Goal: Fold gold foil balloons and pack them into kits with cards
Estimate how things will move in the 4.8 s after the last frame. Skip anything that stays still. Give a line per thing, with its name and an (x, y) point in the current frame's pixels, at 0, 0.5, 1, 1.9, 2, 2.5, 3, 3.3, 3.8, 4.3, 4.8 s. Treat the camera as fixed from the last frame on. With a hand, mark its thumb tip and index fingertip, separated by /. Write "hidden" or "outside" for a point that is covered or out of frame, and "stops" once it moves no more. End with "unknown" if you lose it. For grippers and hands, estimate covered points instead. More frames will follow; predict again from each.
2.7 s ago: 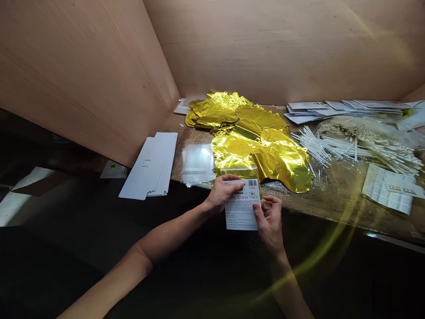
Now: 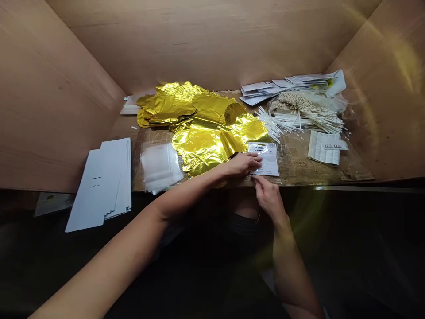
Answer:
printed white kit card: (264, 159) (265, 159) (264, 167) (316, 85) (325, 70) (316, 81) stops
clear plastic bag: (264, 158) (265, 158) (264, 165) (316, 84) (325, 70) (316, 81) stops
gold foil balloon: (219, 144) (219, 144) (219, 144) (216, 156) (215, 155) (221, 153) (204, 119) (192, 155) (190, 155) (200, 162) (210, 147)
left hand: (261, 173)/(257, 172) (255, 170)/(260, 172) (247, 180)/(256, 183) (196, 170)/(198, 166) (194, 171)/(195, 167) (206, 161)/(205, 146) (192, 152)/(193, 144) (186, 143)/(185, 140) (169, 153)/(174, 148) (208, 170)/(208, 159) (204, 150)/(208, 135)
right hand: (259, 182)/(252, 178) (257, 180)/(254, 181) (282, 201)/(285, 196) unknown

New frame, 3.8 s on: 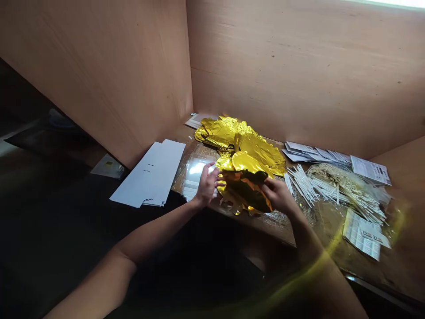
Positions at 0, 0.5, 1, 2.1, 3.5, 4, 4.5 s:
gold foil balloon: (244, 184) (242, 191) (251, 181) (233, 208) (232, 222) (223, 215) (215, 209)
printed white kit card: hidden hidden hidden hidden (149, 175) (156, 175) (146, 164)
left hand: (222, 174)/(224, 171) (240, 201)/(242, 191) (241, 181)/(251, 170) (234, 210)/(236, 207) unknown
right hand: (258, 186)/(260, 192) (244, 192)/(244, 192) (248, 175)/(255, 180) (238, 208)/(238, 206) (235, 222)/(235, 218) unknown

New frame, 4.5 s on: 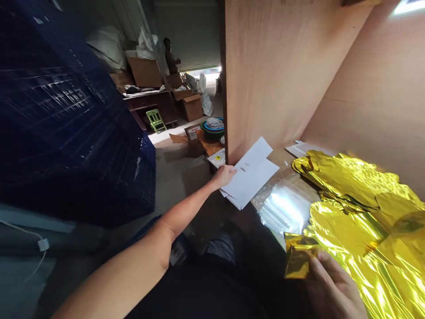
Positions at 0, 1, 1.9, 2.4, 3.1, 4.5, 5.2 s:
printed white kit card: (247, 168) (333, 300) (352, 294) (344, 286) (332, 283) (313, 282) (326, 300)
clear plastic bag: hidden hidden hidden hidden (287, 208) (311, 215) (342, 256)
left hand: (238, 171)/(231, 177) (333, 280)/(314, 272) (364, 286)/(349, 268) (355, 274)/(343, 263) (324, 250)/(317, 237) (312, 232)/(296, 232) (337, 278)/(333, 266)

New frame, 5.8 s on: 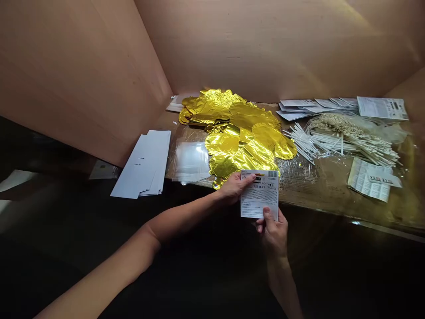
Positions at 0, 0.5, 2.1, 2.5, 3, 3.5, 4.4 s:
printed white kit card: (260, 194) (274, 202) (283, 186) (283, 167) (279, 168) (285, 181) (363, 99)
clear plastic bag: (260, 183) (270, 199) (281, 187) (282, 168) (279, 168) (285, 181) (363, 99)
gold foil balloon: (247, 151) (247, 151) (247, 151) (247, 151) (247, 151) (247, 151) (263, 153)
left hand: (259, 177)/(262, 178) (261, 184)/(265, 186) (273, 212)/(279, 202) (272, 181)/(274, 183) (271, 180)/(273, 182) (271, 197)/(271, 197) (262, 151)/(259, 148)
right hand: (264, 205)/(263, 206) (277, 206)/(272, 203) (281, 206)/(277, 217) (278, 192)/(269, 187) (290, 192)/(282, 192) (286, 201)/(286, 206) (289, 147)/(291, 155)

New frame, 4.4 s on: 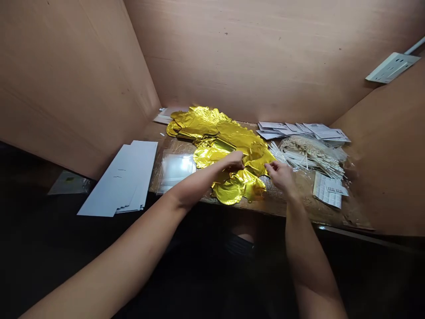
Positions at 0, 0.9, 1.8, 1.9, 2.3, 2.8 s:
gold foil balloon: (247, 168) (257, 159) (241, 171) (236, 188) (226, 188) (223, 194)
left hand: (246, 167)/(244, 163) (254, 139)/(253, 141) (234, 182)/(234, 184) (225, 200)/(225, 201) (222, 197)/(222, 188) (221, 198)/(225, 194)
right hand: (268, 163)/(270, 171) (275, 144)/(276, 147) (256, 190)/(253, 184) (247, 205)/(240, 203) (236, 188)/(238, 196) (232, 200)/(232, 201)

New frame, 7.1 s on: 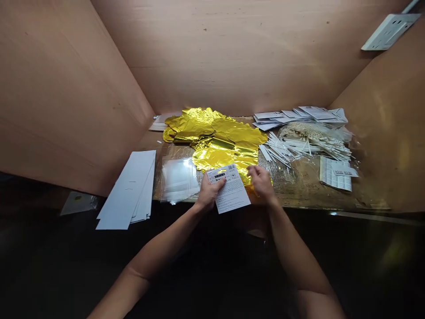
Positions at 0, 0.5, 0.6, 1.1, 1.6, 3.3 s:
printed white kit card: (228, 188) (218, 181) (217, 179) (219, 186) (219, 196) (212, 208)
white straw: hidden (269, 152) (269, 154) (232, 180) hidden hidden
clear plastic bag: hidden hidden hidden (177, 178) (174, 181) (202, 181)
left hand: (226, 177)/(218, 172) (217, 170)/(216, 168) (216, 169)/(215, 168) (218, 173)/(218, 171) (179, 177)/(167, 175) (204, 192)/(200, 183)
right hand: (250, 166)/(247, 171) (270, 158)/(272, 158) (270, 160)/(273, 162) (229, 179)/(232, 191) (223, 194)/(221, 192) unknown

